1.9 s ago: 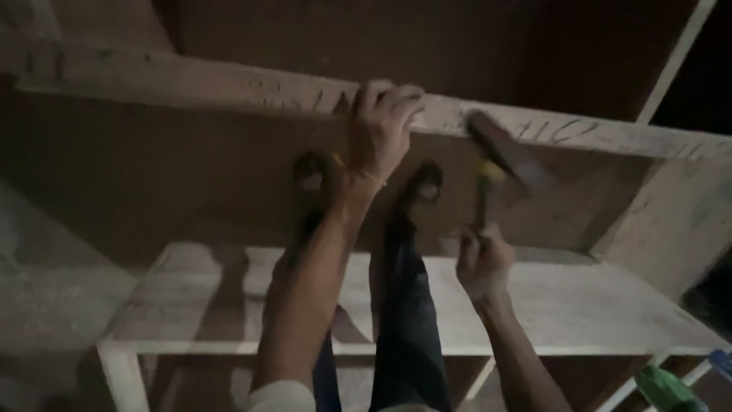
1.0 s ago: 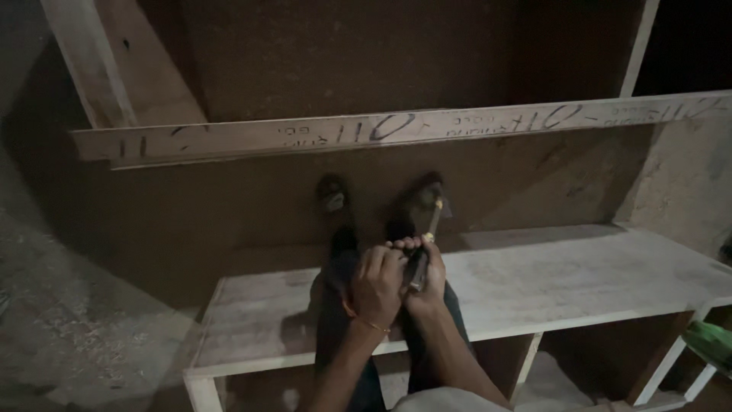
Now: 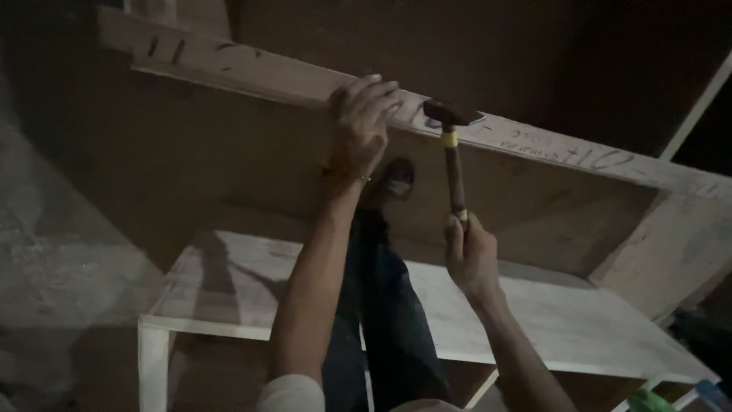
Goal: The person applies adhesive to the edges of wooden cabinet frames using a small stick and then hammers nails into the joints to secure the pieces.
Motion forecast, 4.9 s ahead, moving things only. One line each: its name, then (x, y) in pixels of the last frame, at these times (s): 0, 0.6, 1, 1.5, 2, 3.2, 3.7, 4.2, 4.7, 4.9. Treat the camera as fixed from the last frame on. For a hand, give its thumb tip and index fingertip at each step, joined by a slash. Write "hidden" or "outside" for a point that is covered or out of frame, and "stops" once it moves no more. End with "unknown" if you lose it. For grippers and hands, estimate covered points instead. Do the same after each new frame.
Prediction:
hammer with yellow-banded handle: (452, 158) (470, 155) (486, 159) (459, 227) (394, 205) (351, 152) (357, 143) (390, 188) (395, 165) (363, 175)
bunch of small dark nails: hidden hidden hidden (422, 258) (369, 237) hidden hidden hidden hidden (302, 229)
left hand: (397, 99)/(399, 96) (391, 102)/(396, 87) (373, 110)/(378, 80) (413, 268)/(419, 256) (344, 238)/(349, 228) (298, 84)/(303, 79) (289, 80)/(300, 77) (270, 72)/(279, 35) (298, 210)/(284, 201) (284, 226)/(286, 216)
right hand: (452, 217)/(448, 228) (453, 211)/(451, 214) (458, 212)/(453, 224) (441, 241)/(426, 245) (399, 211)/(389, 221) (345, 209)/(344, 223) (361, 213)/(362, 217) (354, 209)/(359, 213) (344, 224)/(340, 216) (317, 222)/(301, 211)

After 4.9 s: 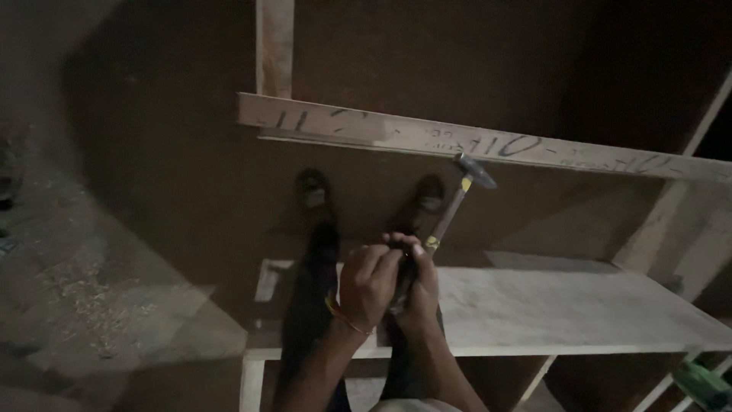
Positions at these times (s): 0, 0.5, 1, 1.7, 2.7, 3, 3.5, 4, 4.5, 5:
hammer with yellow-banded handle: (455, 204) (410, 222) (432, 203) (369, 158) (368, 153) (366, 156) (393, 134) (376, 96) (363, 117) (388, 129)
bunch of small dark nails: (405, 256) (409, 253) hidden hidden hidden hidden hidden (349, 181) (355, 168) hidden
left hand: (399, 257)/(401, 249) (395, 264)/(393, 257) (262, 158)/(264, 138) (286, 108)/(288, 102) (288, 107)/(289, 96) (298, 130)/(258, 77) (281, 125)/(250, 88) (335, 188)/(334, 174) (332, 183)/(326, 166) (218, 148)/(218, 128)
right hand: (418, 249)/(401, 241) (427, 232)/(418, 236) (379, 264)/(377, 277) (386, 216)/(391, 230) (391, 213)/(395, 214) (386, 208)/(398, 212) (390, 204)/(382, 216) (364, 166)/(344, 159) (369, 144)/(356, 151) (398, 201)/(394, 217)

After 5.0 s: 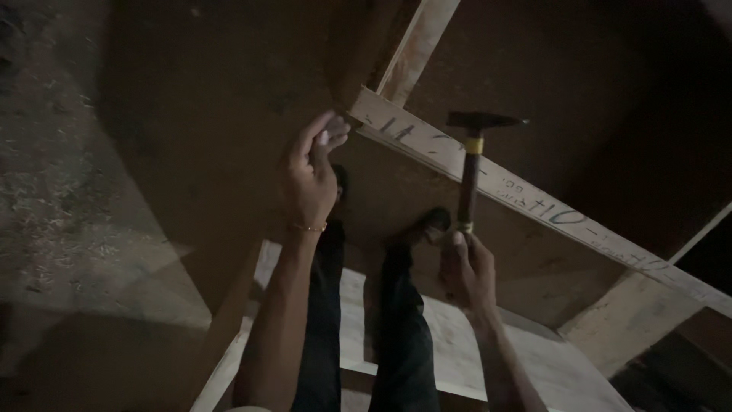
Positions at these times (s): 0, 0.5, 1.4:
hammer with yellow-banded handle: (471, 169) (446, 171) (458, 179)
left hand: (326, 134)/(334, 116) (375, 123)/(382, 114) (369, 113)/(376, 104)
right hand: (458, 237)/(447, 250) (449, 236)/(432, 243) (452, 236)/(442, 247)

